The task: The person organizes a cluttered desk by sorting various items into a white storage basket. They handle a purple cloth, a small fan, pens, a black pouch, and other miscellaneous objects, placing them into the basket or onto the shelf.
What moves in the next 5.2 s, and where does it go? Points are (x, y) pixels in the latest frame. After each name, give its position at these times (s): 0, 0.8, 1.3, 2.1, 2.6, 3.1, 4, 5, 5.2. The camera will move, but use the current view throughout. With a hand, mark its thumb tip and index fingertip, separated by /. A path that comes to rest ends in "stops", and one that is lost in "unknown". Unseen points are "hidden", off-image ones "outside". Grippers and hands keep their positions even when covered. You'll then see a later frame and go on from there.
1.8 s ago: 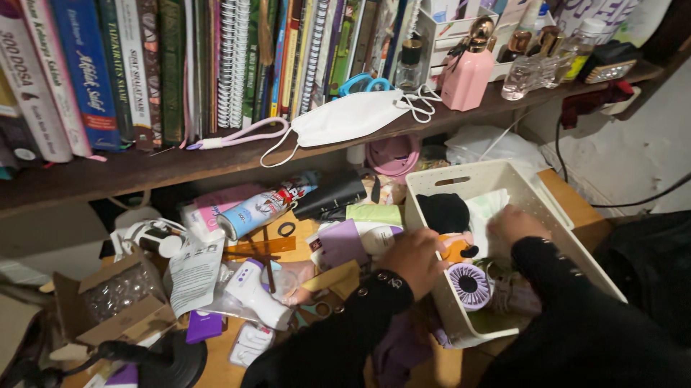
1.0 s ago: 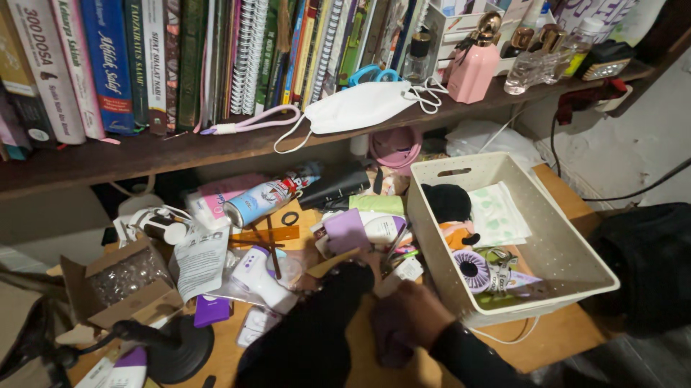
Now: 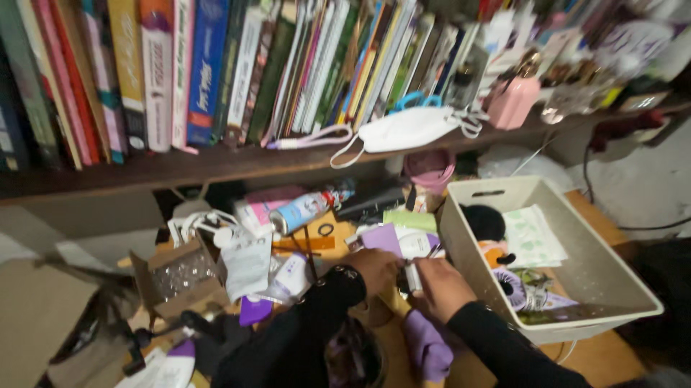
white remote control: (411, 277) (557, 24) outside (586, 6) (580, 16) hidden hidden hidden hidden
left hand: (394, 273)/(401, 261) (506, 109)/(516, 41) (524, 51)/(525, 9) (509, 90)/(521, 60) (503, 107)/(514, 72) (525, 95)/(554, 21) outside/(149, 380) outside outside
right hand: (420, 290)/(418, 263) (531, 79)/(537, 49) outside (574, 27)/(586, 0) (568, 43)/outside (563, 70)/(570, 31) outside outside outside

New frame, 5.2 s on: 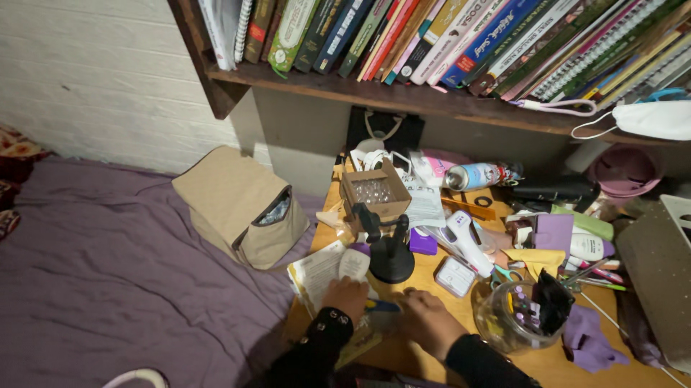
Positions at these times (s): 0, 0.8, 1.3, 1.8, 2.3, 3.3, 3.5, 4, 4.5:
blue and yellow brush: (381, 306) outside outside outside outside hidden hidden hidden hidden
left hand: (362, 298)/(363, 292) outside outside outside outside outside outside outside (618, 126)/(673, 61)
right hand: (404, 326)/(398, 304) outside outside outside outside outside outside outside (660, 184)/(664, 158)

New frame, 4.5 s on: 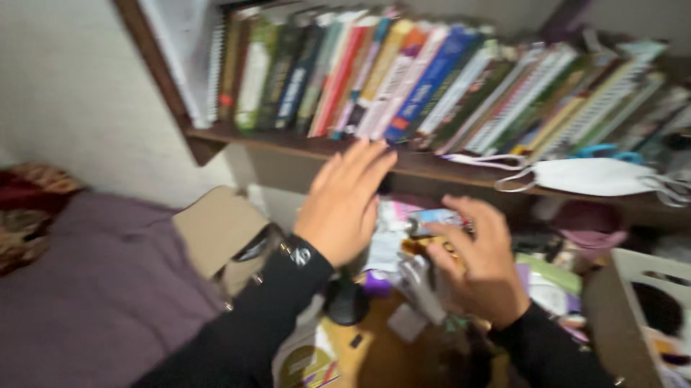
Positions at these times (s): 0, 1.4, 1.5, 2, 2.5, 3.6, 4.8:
small black clip: (356, 341) (344, 332) (345, 326) (360, 320) hidden hidden hidden
small square clear case with white label: (407, 321) (407, 321) (407, 321) (407, 321) (407, 321) hidden outside
left hand: (374, 200)/(393, 154) (293, 336)/(298, 322) (296, 334)/(301, 320) (352, 332)/(358, 318) (400, 356)/(409, 344) (407, 337)/(412, 315) (564, 302)/(569, 284)
right hand: (431, 246)/(431, 224) (349, 340)/(347, 330) (350, 334)/(349, 325) (367, 331)/(370, 322) (444, 364)/(444, 355) outside/(445, 373) outside

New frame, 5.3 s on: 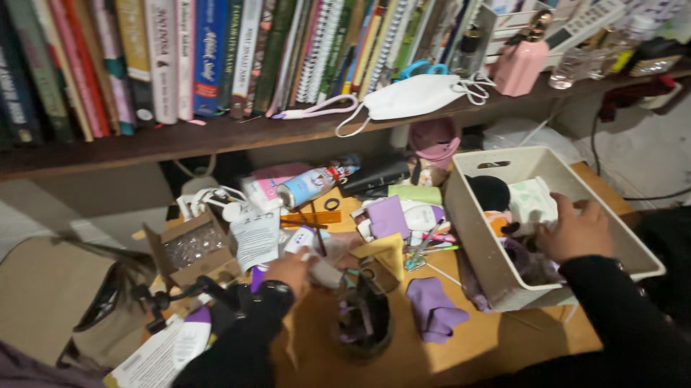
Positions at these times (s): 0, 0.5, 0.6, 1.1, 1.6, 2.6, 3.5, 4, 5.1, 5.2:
white and purple thermometer gun: (306, 253) (313, 244) (337, 213) (576, 207) (564, 228) (516, 272) stops
yellow cloth: (382, 254) (382, 254) (382, 254) (382, 254) (382, 254) (382, 254) (374, 254) (443, 211) (546, 246) (546, 246)
flat lilac square pouch: (387, 218) (387, 218) (387, 218) (387, 218) (387, 218) (387, 218) (387, 218) (387, 218) (484, 184) (514, 191)
left hand: (302, 274)/(317, 258) (334, 255)/(332, 227) (350, 244)/(355, 211) (548, 235)/(614, 247) (528, 199)/(553, 189) (442, 205)/(450, 194) (352, 269)/(359, 260) (417, 222)/(431, 212) (484, 168)/(481, 145) (514, 172)/(511, 149)
right hand: (541, 228)/(555, 197) (496, 249)/(508, 221) (501, 246)/(502, 232) (592, 211)/(567, 213) (565, 245)/(560, 235) (528, 238)/(527, 221) (379, 256)/(381, 252) (445, 210)/(446, 201) (556, 201)/(551, 184) (551, 200)/(546, 181)

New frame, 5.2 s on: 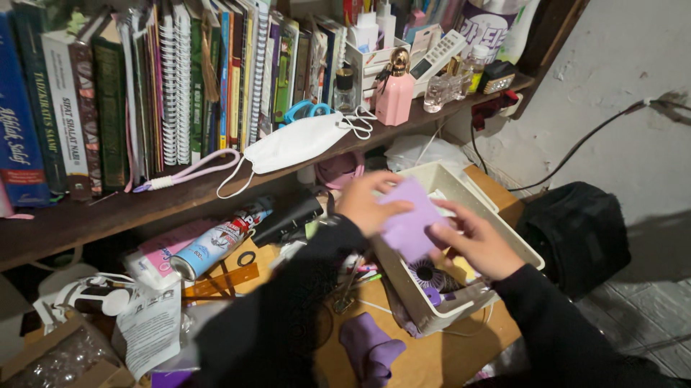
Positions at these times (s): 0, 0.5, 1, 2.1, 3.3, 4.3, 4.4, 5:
flat lilac square pouch: (411, 221) (441, 207) stops
white bottle with purple cap: (350, 248) (350, 248) (349, 247) (376, 293) (446, 235) hidden hidden hidden
left hand: (403, 208)/(397, 183) (336, 234)/(339, 219) (356, 253)/(350, 241) (314, 315)/(318, 274) (417, 258)/(414, 229) (351, 257)/(352, 221) (327, 267)/(327, 234) (249, 341)/(254, 336)
right hand: (442, 229)/(436, 208) (447, 216)/(457, 187) (432, 240)/(432, 211) (359, 348)/(360, 294) (457, 237)/(460, 221) (394, 241)/(392, 232) (367, 271)/(363, 263) (313, 344)/(304, 341)

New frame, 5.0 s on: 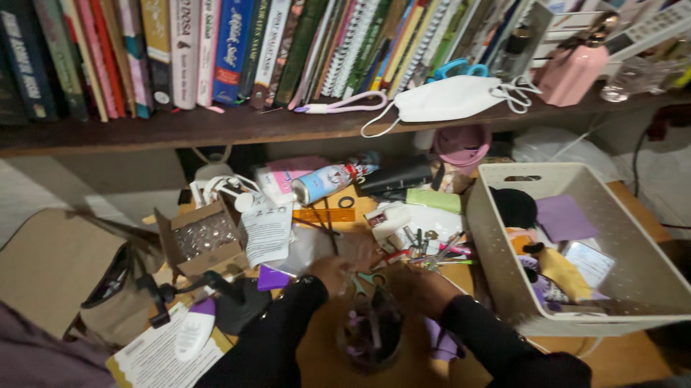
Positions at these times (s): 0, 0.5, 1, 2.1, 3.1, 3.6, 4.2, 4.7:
clear plastic bag: (318, 250) (318, 250) (331, 259) (457, 258) (590, 230) (577, 190) (572, 191) (567, 205)
left hand: (347, 272)/(350, 269) (335, 299)/(342, 292) (317, 268)/(317, 261) (404, 219)/(409, 224) (535, 249)/(546, 243) (546, 236)/(543, 238) (541, 243)/(537, 242) (502, 249)/(502, 233)
right hand: (403, 295)/(396, 289) (386, 280)/(381, 272) (390, 286)/(381, 282) (501, 245)/(494, 251) (624, 241)/(634, 216) (617, 207)/(613, 191) (568, 223)/(584, 187) (554, 222)/(568, 195)

